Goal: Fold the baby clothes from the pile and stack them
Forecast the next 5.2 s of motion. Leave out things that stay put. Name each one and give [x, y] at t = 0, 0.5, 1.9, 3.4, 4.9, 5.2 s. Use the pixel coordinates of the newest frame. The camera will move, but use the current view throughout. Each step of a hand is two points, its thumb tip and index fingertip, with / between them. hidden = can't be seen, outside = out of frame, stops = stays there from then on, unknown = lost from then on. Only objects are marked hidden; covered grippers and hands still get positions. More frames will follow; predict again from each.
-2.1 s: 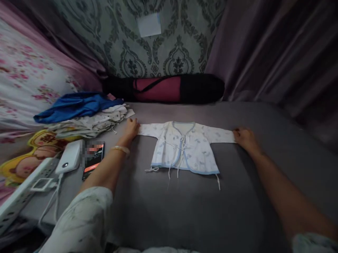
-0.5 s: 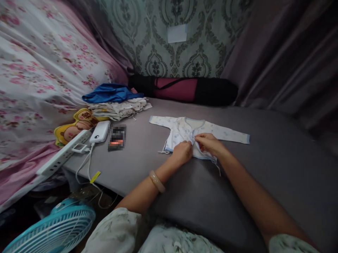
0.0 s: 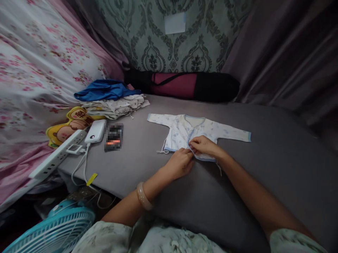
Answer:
left hand: [194, 162]/[195, 160] [183, 149]/[184, 150] [193, 145]/[189, 148] [186, 146]/[187, 142] [197, 140]/[200, 137] [199, 135]/[196, 130]
right hand: [190, 145]/[189, 148] [193, 124]/[192, 126] [198, 128]/[192, 129] [196, 131]/[192, 123] [213, 144]/[208, 139] [198, 143]/[203, 135]

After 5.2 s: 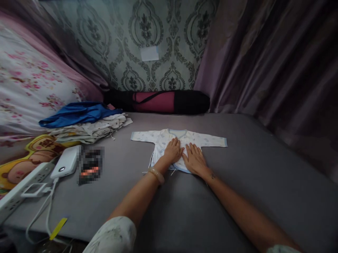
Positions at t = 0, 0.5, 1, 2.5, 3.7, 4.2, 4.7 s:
left hand: [183, 147]/[180, 142] [167, 134]/[171, 133] [169, 134]/[173, 133] [130, 160]/[129, 162] [154, 162]/[150, 166] [154, 164]/[149, 168] [166, 152]/[169, 149]
right hand: [183, 155]/[186, 146] [181, 139]/[178, 137] [180, 139]/[178, 138] [201, 164]/[207, 170] [180, 158]/[180, 148] [179, 159]/[180, 149] [171, 150]/[174, 141]

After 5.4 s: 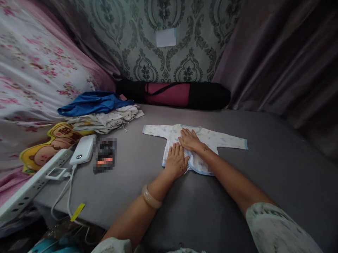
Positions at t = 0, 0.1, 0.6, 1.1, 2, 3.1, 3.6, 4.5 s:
right hand: [179, 137]/[180, 131] [176, 133]/[177, 130] [174, 124]/[173, 126] [175, 124]/[172, 125] [188, 144]/[191, 136] [199, 158]/[200, 149] [196, 136]/[200, 130] [194, 155]/[194, 145]

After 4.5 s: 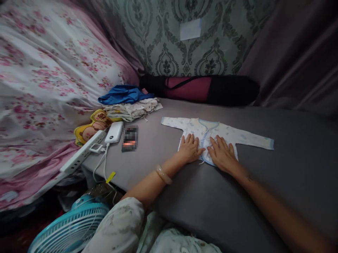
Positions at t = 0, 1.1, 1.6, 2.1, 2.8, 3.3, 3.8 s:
left hand: [205, 150]/[198, 138] [225, 136]/[226, 132] [232, 139]/[231, 131] [231, 139]/[229, 131] [196, 137]/[195, 130] stops
right hand: [209, 148]/[210, 139] [261, 143]/[262, 141] unknown

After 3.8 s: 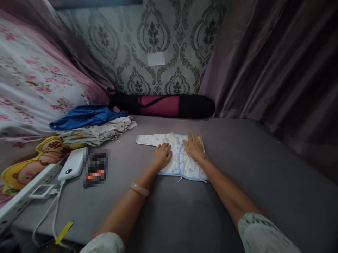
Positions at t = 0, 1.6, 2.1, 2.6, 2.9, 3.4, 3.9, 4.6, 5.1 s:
left hand: [171, 152]/[171, 146] [138, 137]/[137, 137] [157, 124]/[157, 125] [170, 124]/[172, 128] [164, 136]/[166, 133] [171, 141]/[169, 136] [177, 139]/[177, 133] [179, 143]/[176, 136] [179, 151]/[177, 143]
right hand: [184, 141]/[188, 135] [161, 141]/[164, 136] [164, 135]/[163, 133] unknown

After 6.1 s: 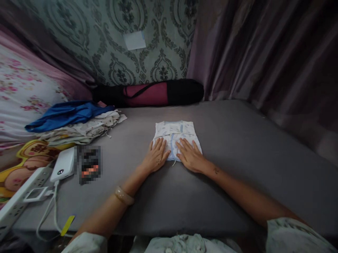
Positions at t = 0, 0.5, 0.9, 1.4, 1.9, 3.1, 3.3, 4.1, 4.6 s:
left hand: [169, 153]/[166, 142] [160, 155]/[157, 144] [155, 160]/[154, 150] [150, 160]/[156, 154] [155, 157]/[160, 154] [157, 135]/[161, 133] [158, 133]/[159, 132] [164, 131]/[163, 129] [173, 139]/[172, 132]
right hand: [178, 155]/[176, 143] [194, 146]/[192, 140] [199, 156]/[199, 150] [200, 160]/[195, 155] [201, 156]/[189, 153] [197, 135]/[187, 131] [194, 131]/[188, 130] [180, 129]/[182, 128] [180, 131]/[174, 128]

